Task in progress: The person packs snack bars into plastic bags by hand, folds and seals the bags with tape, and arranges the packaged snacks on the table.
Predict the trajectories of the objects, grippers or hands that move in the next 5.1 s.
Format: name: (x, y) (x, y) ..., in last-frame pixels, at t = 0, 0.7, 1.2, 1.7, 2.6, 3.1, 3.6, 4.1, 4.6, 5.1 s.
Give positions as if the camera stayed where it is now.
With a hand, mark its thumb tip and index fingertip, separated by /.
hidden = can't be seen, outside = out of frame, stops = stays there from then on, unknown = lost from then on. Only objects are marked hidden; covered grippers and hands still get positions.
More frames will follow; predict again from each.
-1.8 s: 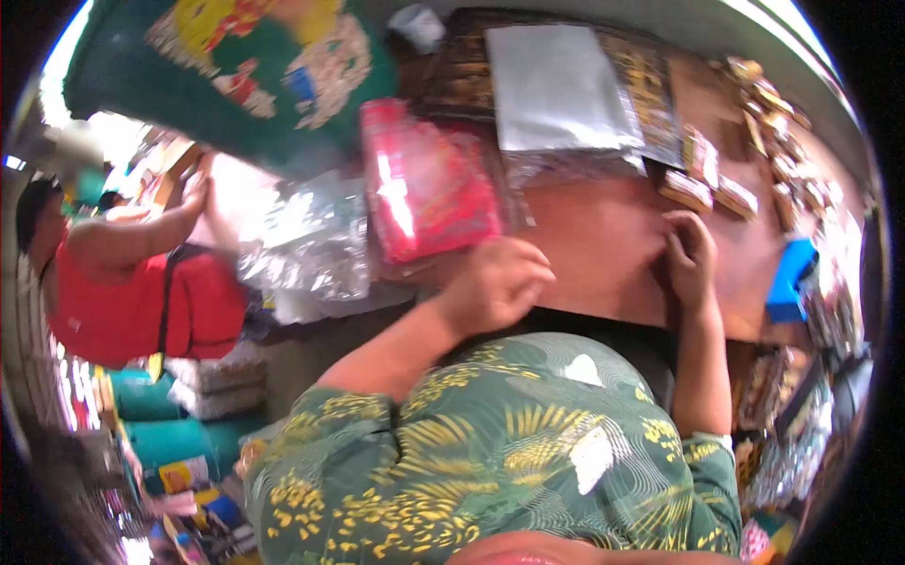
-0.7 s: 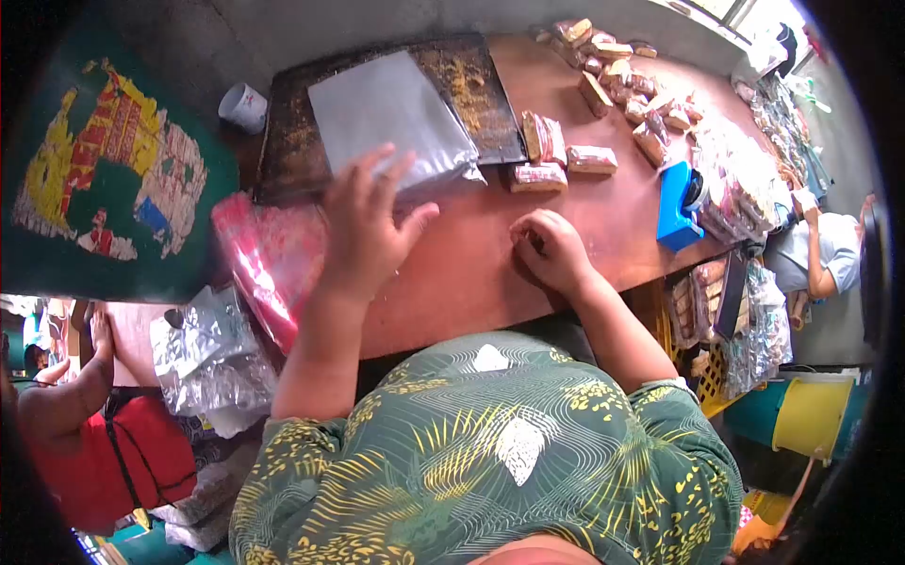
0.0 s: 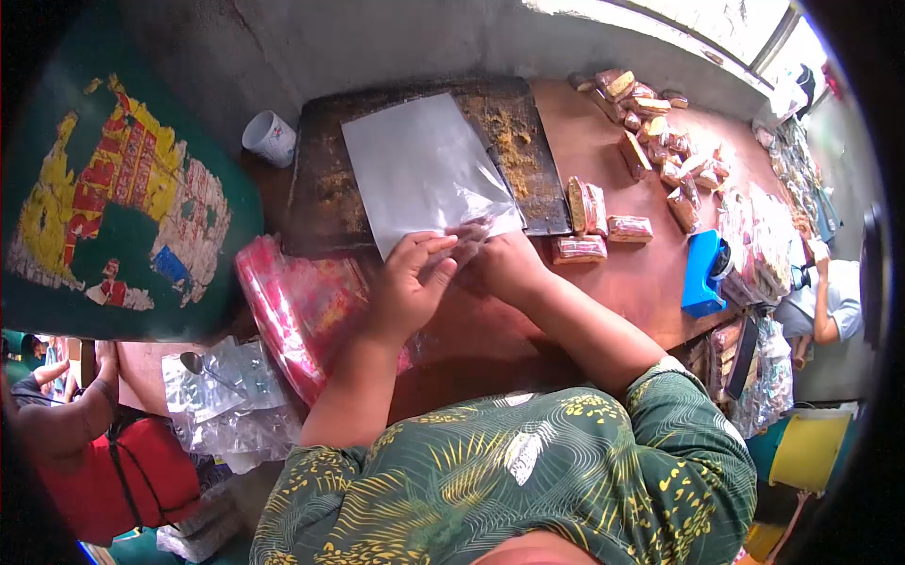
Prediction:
clear plastic bag: (431, 184) (532, 284) (556, 375) (581, 334) (397, 287) (420, 288) (442, 266) (459, 241) (367, 299) (357, 328)
left hand: (451, 262)/(450, 242) (434, 280)/(433, 279) (572, 374)/(574, 334) (573, 402)/(563, 388) (477, 345)/(470, 299) (485, 338)/(483, 312) (488, 339)/(492, 319) (487, 330)/(490, 319) (487, 348)/(458, 293) (476, 351)/(451, 296)
right hand: (463, 261)/(447, 246) (656, 341)/(675, 335) (596, 361)/(604, 355) (654, 260)/(665, 259) (631, 76)/(650, 69) (597, 98)/(602, 88) (617, 72)/(621, 68) (620, 118)/(618, 101) (606, 195)/(607, 179) (605, 184)/(601, 141)

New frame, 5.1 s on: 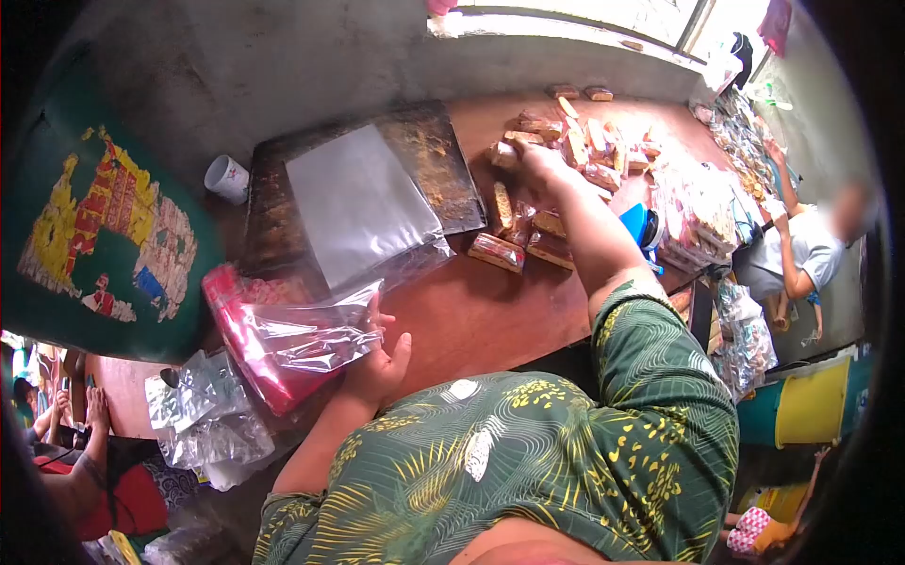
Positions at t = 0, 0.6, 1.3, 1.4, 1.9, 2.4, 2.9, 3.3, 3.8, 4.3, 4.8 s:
clear plastic bag: (308, 336) (306, 324) (334, 327) (349, 325) (355, 323) (353, 317) (356, 312) (358, 306) (354, 311) (361, 286) (360, 285)
black smartphone: (698, 323) (698, 323) (698, 323) (698, 323) (698, 323) (705, 305) (707, 311) (588, 300) (249, 444) (236, 437) (235, 455)
wrapped snack bar: (496, 253) (496, 253) (459, 333) (461, 339) (466, 338) stops
wrapped snack bar: (506, 155) (531, 192) (454, 311) (451, 316) (451, 318) (458, 313) (454, 317) (455, 316) (456, 323) (460, 303) (460, 301)
left hand: (406, 341)/(375, 292) (402, 340)/(374, 293) (447, 359)/(401, 288) (457, 364)/(418, 288) (452, 359)/(421, 289) (452, 358)/(422, 289) (444, 356)/(414, 293) (445, 353)/(417, 295) (294, 407)/(271, 350) (182, 437)/(172, 406) (201, 434)/(197, 409)
right hand: (520, 181)/(512, 143) (532, 214)/(536, 188) (469, 352)/(456, 317) (469, 357)/(458, 324) (467, 357)/(467, 307) (690, 298)/(722, 283) (709, 304)/(708, 306) (604, 289)/(586, 273) (256, 468)/(233, 428) (244, 466)/(215, 416) (241, 484)/(213, 444)

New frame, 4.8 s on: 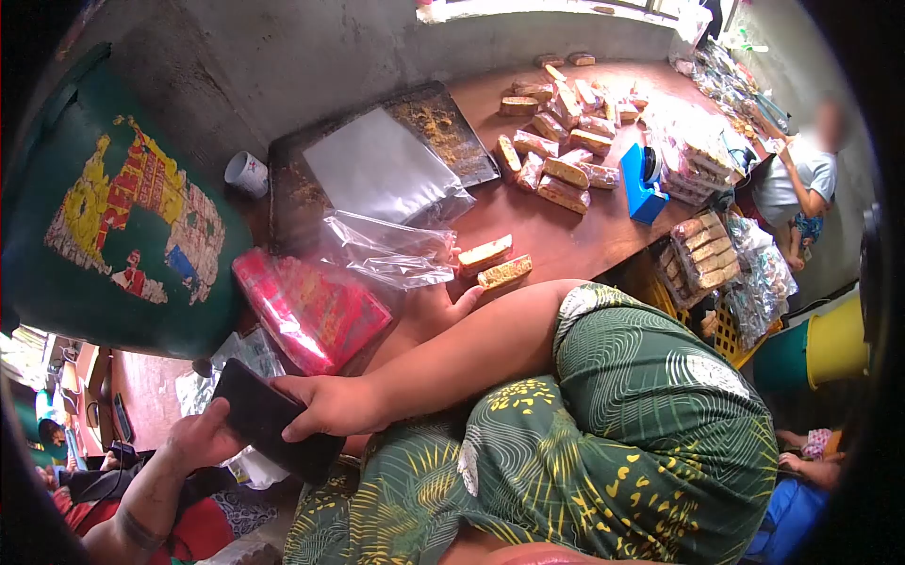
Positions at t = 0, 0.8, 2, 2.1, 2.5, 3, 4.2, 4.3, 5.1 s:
clear plastic bag: (387, 251) (381, 252) (375, 243) (367, 251) (428, 258) (388, 255) (400, 240) (401, 240) (406, 231)
black smartphone: (276, 421) (129, 428) hidden hidden hidden hidden hidden hidden hidden
wrapped snack bar: (505, 271) (505, 271) (530, 248) (526, 248) (520, 219) (482, 253) stops
wrapped snack bar: (485, 254) (484, 254) (471, 242) (470, 245) (500, 275) (485, 275) stops
left hand: (237, 419)/(232, 396) (462, 286)/(443, 234) (468, 262)/(439, 216) (468, 266)/(435, 220) (499, 286)/(493, 236) (488, 288)/(447, 221) (490, 298)/(463, 224) stops
right hand: (283, 440)/(251, 406) (532, 263)/(520, 239) (545, 256)/(543, 234) (538, 260)/(535, 237) (526, 229)/(518, 196) (502, 254)/(495, 243) (556, 127)/(555, 114) (555, 126)/(551, 110) (557, 116)/(563, 110)

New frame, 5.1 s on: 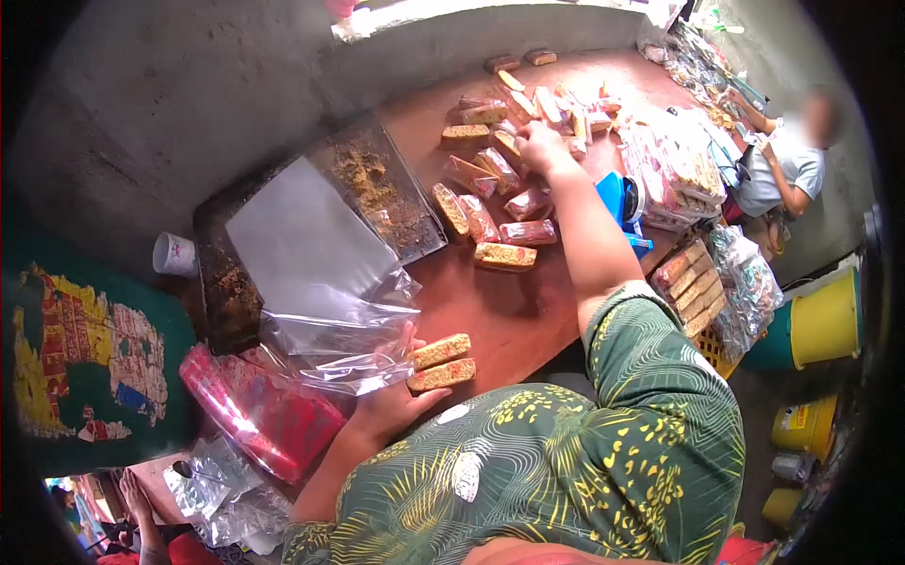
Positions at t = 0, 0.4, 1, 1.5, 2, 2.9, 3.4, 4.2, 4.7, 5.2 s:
clear plastic bag: (342, 336) (343, 337) (353, 317) (354, 309) (354, 300) (355, 296) (354, 294) (341, 316) (330, 345) (336, 338)
wrapped snack bar: hidden hidden hidden (507, 110) (507, 110) (497, 141) (495, 137) (498, 171) (539, 208) (539, 208)
left hand: (448, 396)/(409, 321) (448, 397)/(410, 324) (445, 385)/(418, 327) (451, 388)/(426, 332) (449, 388)/(430, 339) (446, 389)/(426, 337) (446, 390)/(425, 340) (445, 390)/(405, 321) (437, 387)/(384, 320) (444, 376)/(395, 314)
right hand: (516, 140)/(522, 129) (531, 114)/(539, 95) (575, 93)/(586, 94) (536, 109)/(525, 98) (536, 115)/(546, 117) (499, 131)/(495, 111) (488, 134)/(497, 125) (513, 182)/(512, 164) (500, 339)/(488, 325) (486, 353)/(475, 339)

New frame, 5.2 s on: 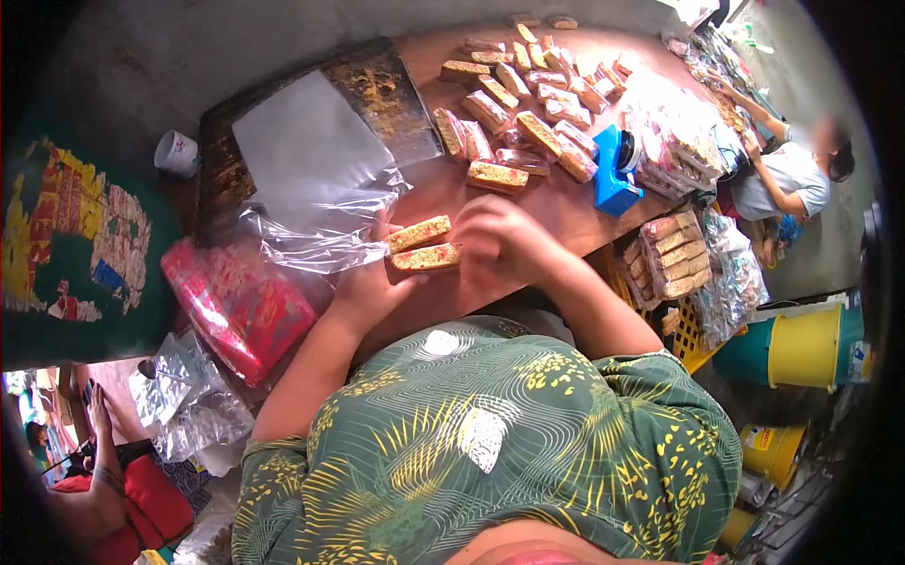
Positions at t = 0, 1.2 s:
right hand: (468, 257)/(459, 238) (531, 159)/(540, 142)

